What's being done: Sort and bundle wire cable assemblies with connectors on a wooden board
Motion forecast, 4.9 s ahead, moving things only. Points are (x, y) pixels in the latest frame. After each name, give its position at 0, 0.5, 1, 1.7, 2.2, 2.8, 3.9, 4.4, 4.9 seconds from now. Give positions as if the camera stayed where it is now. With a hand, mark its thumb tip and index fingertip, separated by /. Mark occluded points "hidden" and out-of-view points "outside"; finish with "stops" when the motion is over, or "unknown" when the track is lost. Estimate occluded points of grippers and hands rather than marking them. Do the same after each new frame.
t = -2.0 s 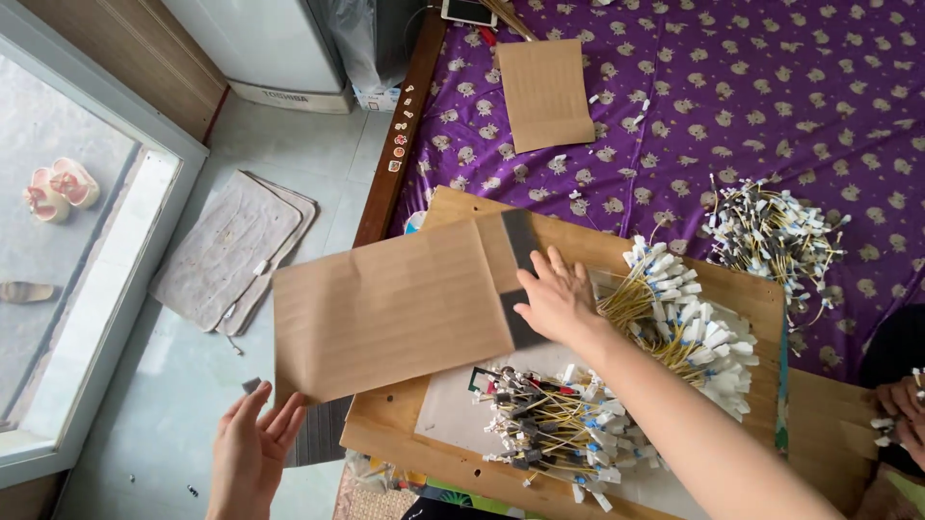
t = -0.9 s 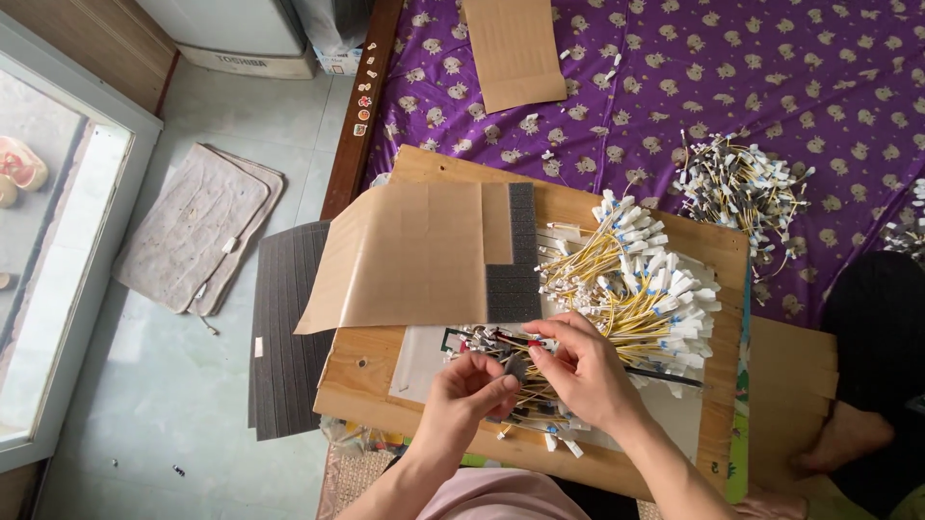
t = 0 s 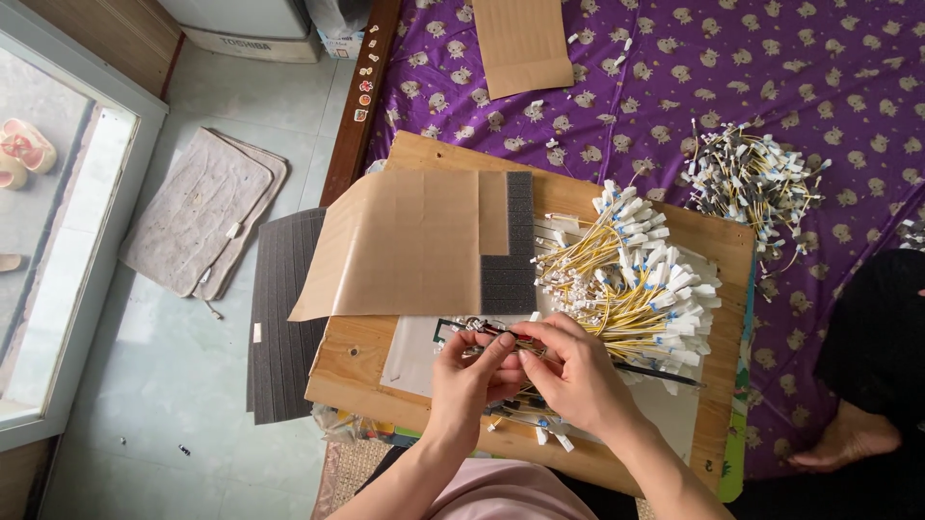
handful of yellow wires with white connectors: hidden hidden hidden hidden hidden hidden (684, 299) (644, 313) (586, 314)
small gray foam piece: (508, 337) (511, 328) (510, 371) (513, 385) hidden hidden hidden hidden hidden
small gray foam piece: hidden hidden hidden hidden hidden hidden hidden (524, 177) (512, 249)
yellow cable with white connectors: (526, 344) (530, 342) (529, 373) (528, 387) (506, 376) hidden hidden hidden hidden
left hand: (510, 337)/(494, 349) (462, 327)/(515, 350) (520, 387)/(520, 344) (518, 399)/(522, 349) (501, 373)/(503, 366) (511, 196)/(510, 172) (524, 192)/(514, 174) (535, 190)/(510, 167) (527, 295)/(493, 270)
right hand: (525, 353)/(514, 329) (535, 356)/(531, 355) (534, 375)/(536, 386) (531, 386)/(524, 390) (605, 245)/(587, 208) (609, 255)/(605, 254) (665, 299)/(652, 299) (614, 308)/(610, 297) (546, 316)/(551, 309)

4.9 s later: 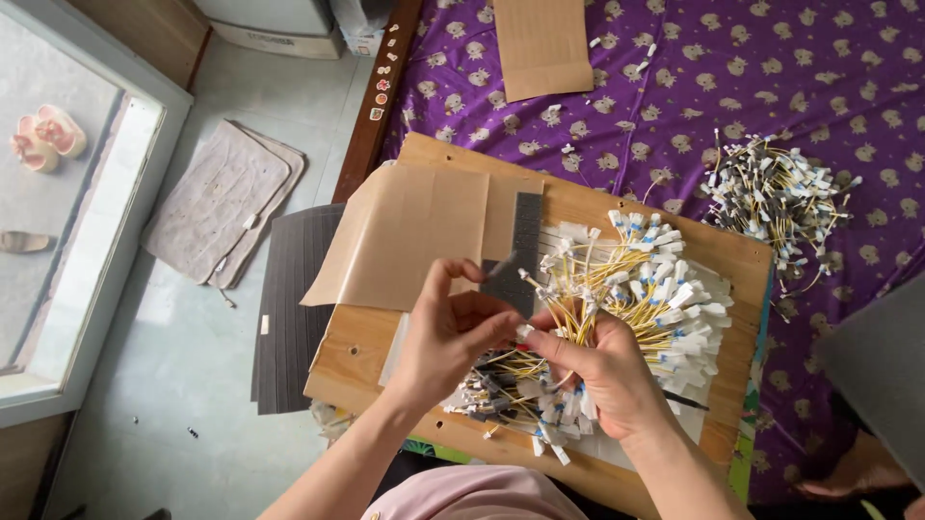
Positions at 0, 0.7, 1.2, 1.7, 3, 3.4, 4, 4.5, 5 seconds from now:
handful of yellow wires with white connectors: (574, 339) (547, 345) (549, 347) (547, 347) (563, 358) (564, 366) (561, 369) (563, 354) (518, 338)
small gray foam piece: (499, 270) (436, 308) (491, 362) (492, 358) (491, 337) (491, 366) hidden hidden hidden
yellow cable with white connectors: hidden hidden hidden hidden (503, 365) (510, 371) (506, 389) (500, 383) hidden
left hand: (512, 319)/(479, 290) (451, 340)/(420, 325) (486, 373)/(477, 375) (488, 367)/(480, 372) (440, 329)/(496, 346) (489, 369)/(487, 342) (497, 393)/(498, 365) (485, 377)/(484, 373) (458, 337)/(457, 338)
right hand: (532, 339)/(538, 332) (514, 360)/(513, 355) (513, 357)/(505, 343) (512, 357)/(507, 345) (516, 366)/(519, 371) (515, 378)/(518, 386) (519, 373)/(513, 378) (540, 348)/(520, 345) (491, 347)/(494, 342)

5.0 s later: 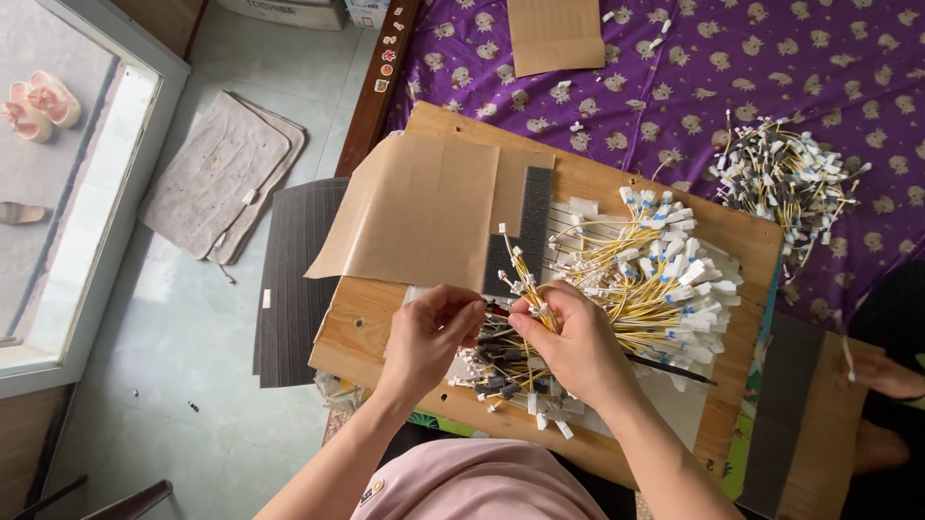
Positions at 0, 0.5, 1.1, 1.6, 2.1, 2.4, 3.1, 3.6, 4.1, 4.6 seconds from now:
handful of yellow wires with white connectors: (542, 311) (551, 305) (556, 310) (562, 309) (560, 310) (556, 312) (558, 317) (575, 322) (573, 330) (572, 334)
left hand: (481, 307)/(479, 309) (480, 282)/(476, 293) (504, 267)/(488, 243) (505, 258)/(469, 253) (506, 354)/(495, 355) (512, 335)/(498, 344) (516, 317)/(494, 325) (510, 332)/(521, 316) (481, 308)/(504, 290) (513, 352)/(507, 335)
right hand: (514, 319)/(517, 315) (520, 328)/(528, 324) (523, 321)/(526, 312) (526, 321)/(528, 311) (529, 322)/(528, 313) (528, 324)/(525, 315) (528, 332)/(529, 327) (536, 339)/(537, 332) (534, 349)/(533, 345) (544, 326)/(535, 345)

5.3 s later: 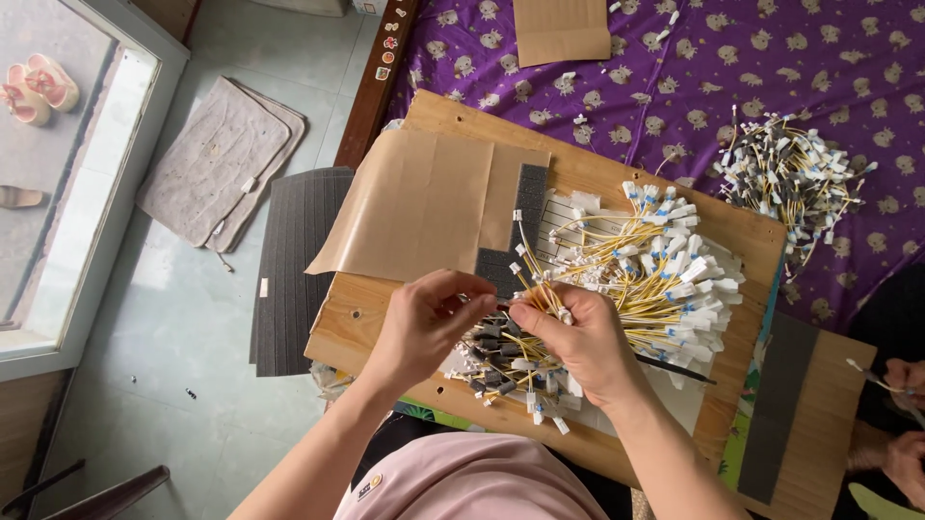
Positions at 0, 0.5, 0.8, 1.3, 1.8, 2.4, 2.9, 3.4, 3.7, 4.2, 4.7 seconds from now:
small gray foam piece: hidden hidden hidden (493, 244) (511, 325) (509, 322) (513, 320) (511, 319) (516, 304) (514, 321) (513, 328)
left hand: (496, 299)/(494, 295) (478, 267)/(480, 279) (501, 276)/(496, 252) (495, 263)/(481, 239) (509, 336)/(477, 284) (503, 333)/(458, 263) (510, 313)/(460, 260) (492, 318)/(494, 330) (470, 282)/(521, 304) (512, 331)/(511, 307) (515, 349)/(509, 277)
right hand: (516, 309)/(516, 314) (514, 307)/(521, 309) (526, 306)/(525, 314) (521, 319)/(531, 318) (525, 317)/(527, 311) (525, 316)/(525, 308) (525, 315)/(524, 307) (528, 312)/(533, 308) (531, 327)/(533, 322) (528, 337)/(532, 332) (523, 331)/(528, 333)

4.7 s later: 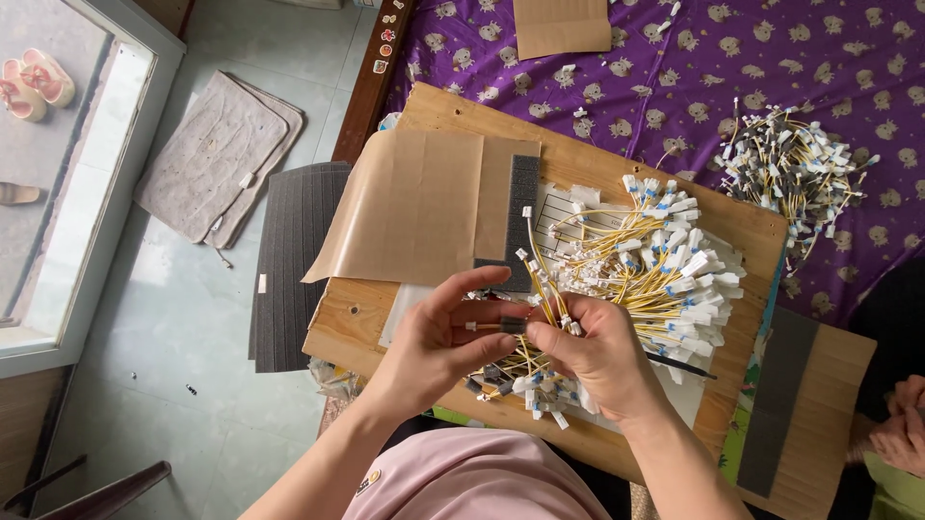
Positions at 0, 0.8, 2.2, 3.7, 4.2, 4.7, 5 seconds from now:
handful of yellow wires with white connectors: (558, 312) (604, 288) (548, 301) (550, 303) (557, 309) (571, 314) (574, 322)
small gray foam piece: hidden hidden hidden (509, 317) (510, 319) (515, 310) (514, 336)
yellow cable with white connectors: (528, 328) (539, 347) hidden hidden hidden hidden hidden
left hand: (516, 347)/(509, 274) (476, 341)/(483, 330) (491, 277)/(488, 246) (503, 327)/(453, 257) (507, 306)/(446, 256) (464, 283)/(519, 313) (516, 350)/(515, 322)
right hand: (524, 329)/(529, 330) (602, 276)/(573, 259) (511, 304)/(510, 298) (518, 312)/(507, 291) (522, 319)/(520, 305) (526, 334)/(528, 329) (527, 337)/(530, 332)

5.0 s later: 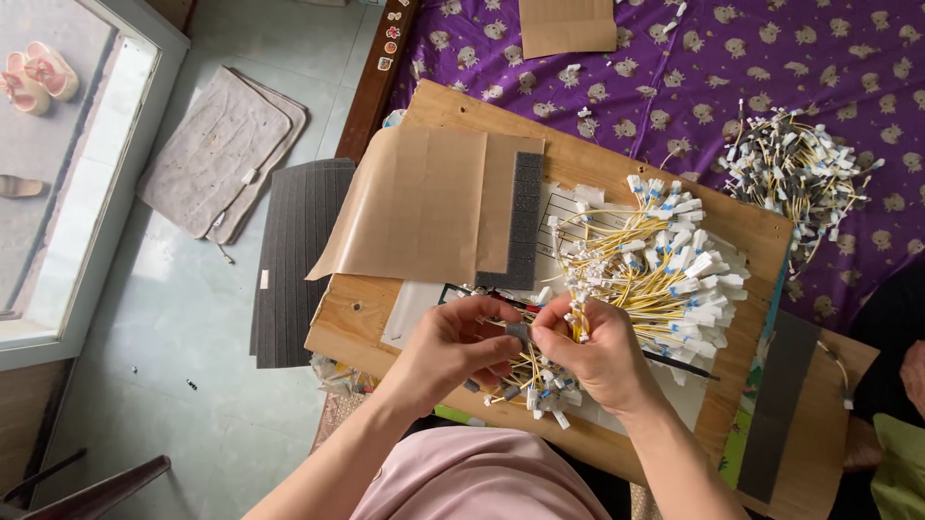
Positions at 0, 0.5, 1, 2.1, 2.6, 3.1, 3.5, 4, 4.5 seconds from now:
brown backing sheet with gray foam strips: (432, 205) (432, 205) (432, 205) (432, 205) (432, 205) (430, 202) (437, 186) stops
handful of yellow wires with white connectors: (578, 321) (580, 327) (566, 325) (601, 307) (547, 305) (556, 308) stops
yellow cable with white connectors: (532, 329) (536, 338) (528, 348) (529, 351) hidden hidden hidden hidden hidden
left hand: (520, 348)/(519, 320) (482, 305)/(516, 305) (518, 355)/(520, 322) (526, 315)/(527, 311) (480, 275)/(477, 291) (492, 277)/(498, 259) (497, 267)/(495, 260) (512, 275)/(502, 268) (488, 230)/(492, 247)
right hand: (531, 335)/(534, 330) (536, 343)/(535, 341) (526, 343)/(526, 342) (568, 293)/(542, 288) (519, 297)/(510, 293) (526, 312)/(522, 301) stops

